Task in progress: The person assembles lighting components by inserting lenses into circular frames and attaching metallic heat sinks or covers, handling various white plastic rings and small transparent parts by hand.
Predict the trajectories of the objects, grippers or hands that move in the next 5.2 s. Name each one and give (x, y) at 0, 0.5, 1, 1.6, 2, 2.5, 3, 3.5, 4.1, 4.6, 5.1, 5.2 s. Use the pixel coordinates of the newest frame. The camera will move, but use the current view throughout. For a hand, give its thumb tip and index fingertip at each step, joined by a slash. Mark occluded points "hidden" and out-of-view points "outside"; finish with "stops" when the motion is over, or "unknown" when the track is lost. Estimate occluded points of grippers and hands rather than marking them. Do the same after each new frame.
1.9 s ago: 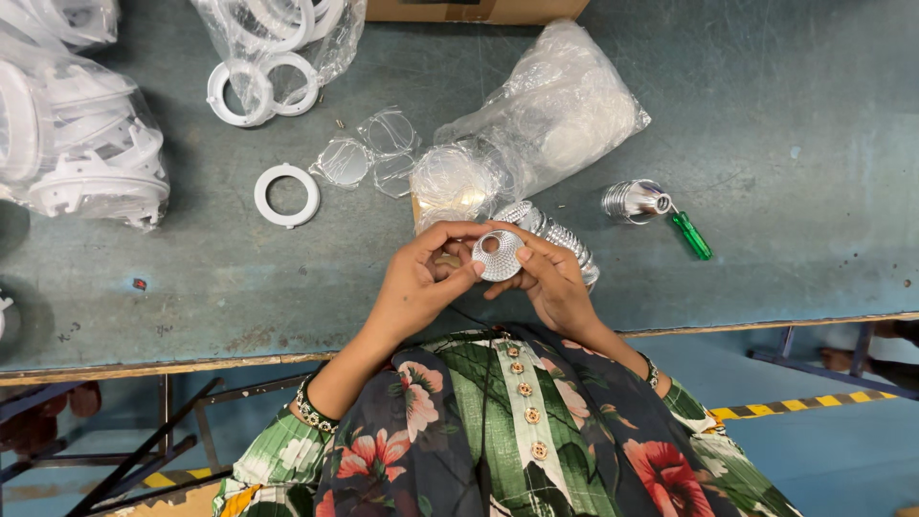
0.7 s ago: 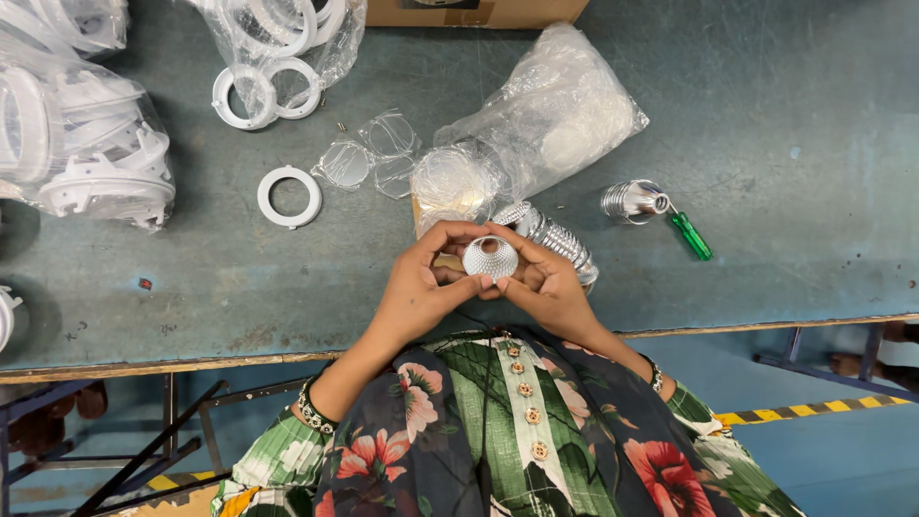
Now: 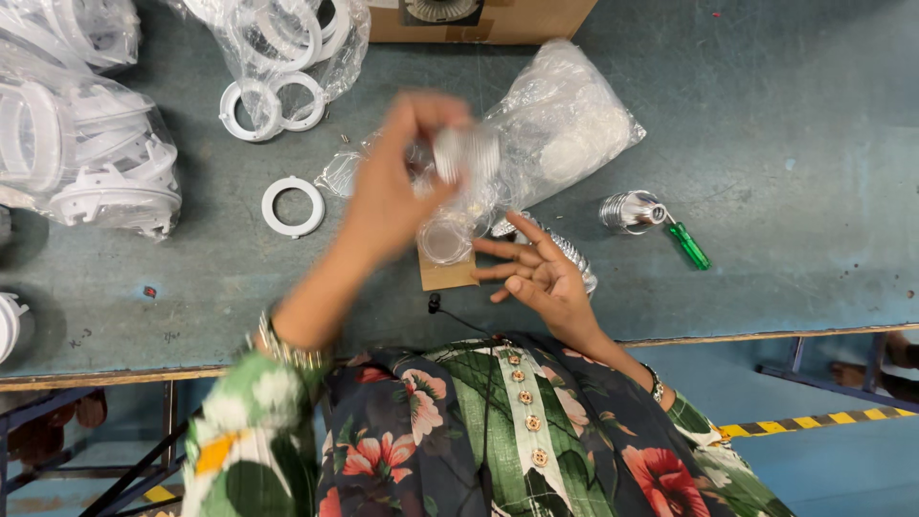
silver faceted reflector cup: (465, 152) outside stops
clear plastic bag of lenses: (549, 135) (549, 135) (549, 135) (557, 122) (558, 125) (543, 133) (543, 133) (558, 126) (556, 118) (538, 125) (494, 145) (473, 153)
small clear lens: hidden hidden hidden hidden hidden (466, 242) (512, 262) hidden hidden hidden hidden hidden
left hand: (462, 175)/(457, 122) outside outside (532, 157)/(537, 100) (517, 158)/(517, 141) (466, 236)/(470, 230) (482, 271)/(502, 258) (534, 156)/(560, 117) (584, 121)/(589, 84) (483, 130)/(485, 100) (422, 174)/(425, 145) (403, 184)/(407, 152)
right hand: (509, 281)/(509, 217) (555, 283)/(542, 256) (565, 278)/(555, 253) (515, 230)/(530, 185) (617, 208)/(629, 180) (532, 267)/(539, 229) (535, 266)/(531, 260) (693, 85)/(687, 111) (603, 80)/(611, 90) (599, 69)/(604, 85) (559, 100)/(564, 114) (547, 110)/(554, 123)

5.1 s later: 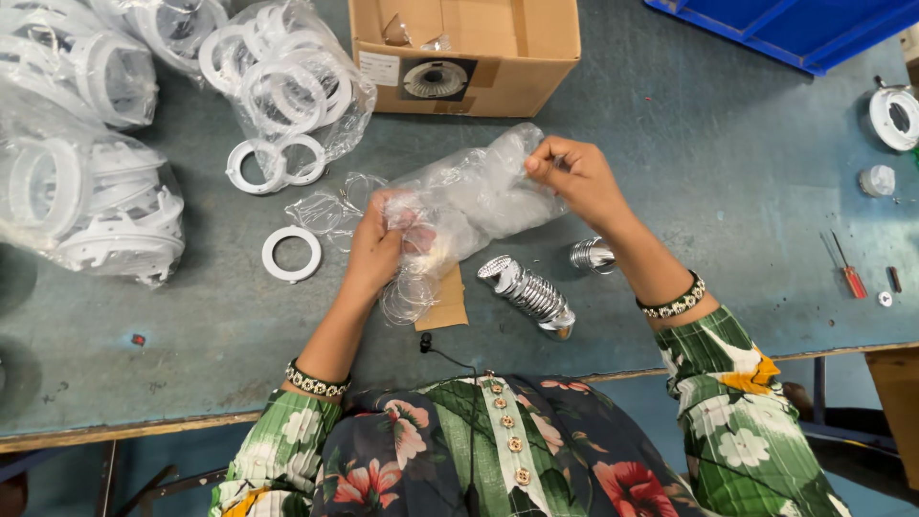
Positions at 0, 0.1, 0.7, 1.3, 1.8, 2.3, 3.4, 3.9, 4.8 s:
clear plastic bag of lenses: (474, 198) (456, 204) (425, 219) (458, 197) (473, 188) (489, 179) (502, 171) (482, 188) (482, 188)
small clear lens in thin wrapper: hidden hidden hidden hidden hidden hidden hidden (492, 238) (427, 294)
left hand: (405, 223)/(409, 197) (388, 231)/(393, 202) (348, 257)/(348, 212) (380, 241)/(384, 212) (380, 230)/(378, 208) (443, 244)/(456, 216) (459, 238)/(467, 193) (424, 258)/(424, 237) (422, 319)/(422, 308)
right hand: (528, 163)/(532, 175) (519, 171)/(524, 182) (482, 173)/(488, 186) (549, 127)/(555, 133) (434, 249)/(454, 217) (490, 196)/(500, 195) (506, 231)/(493, 219) (499, 239)/(490, 213) (442, 298)/(442, 286)

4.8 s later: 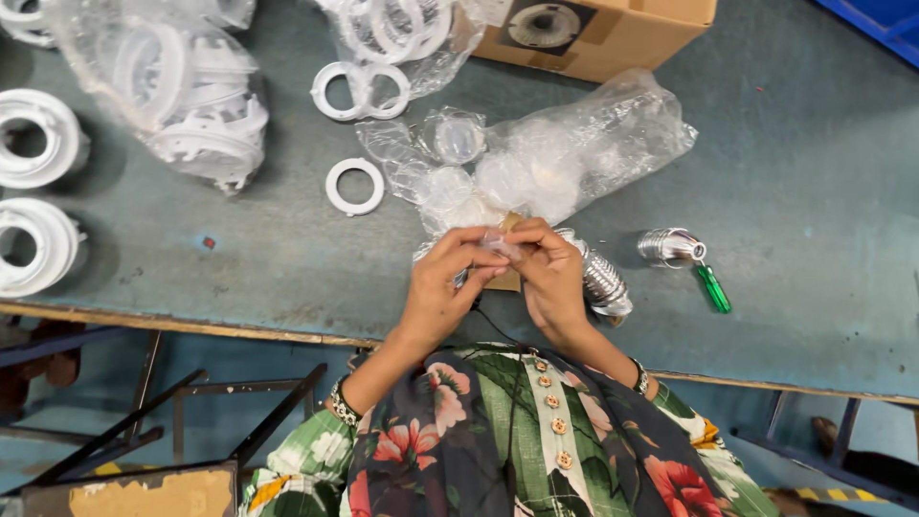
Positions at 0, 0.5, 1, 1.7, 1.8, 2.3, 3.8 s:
clear plastic bag of lenses: (572, 151) (571, 147) (583, 146) (590, 138) (587, 139) (585, 143) (572, 155)
left hand: (492, 269)/(494, 258) (475, 209)/(492, 187) (524, 175)/(541, 150) (535, 179)/(534, 171) (533, 190)/(540, 176) (569, 190)/(606, 156) (518, 206)/(519, 161)
right hand: (510, 253)/(513, 241) (690, 342)/(672, 338) outside (540, 186)/(555, 176) (546, 189)/(553, 184) (540, 206)/(547, 198) (584, 194)/(608, 151)

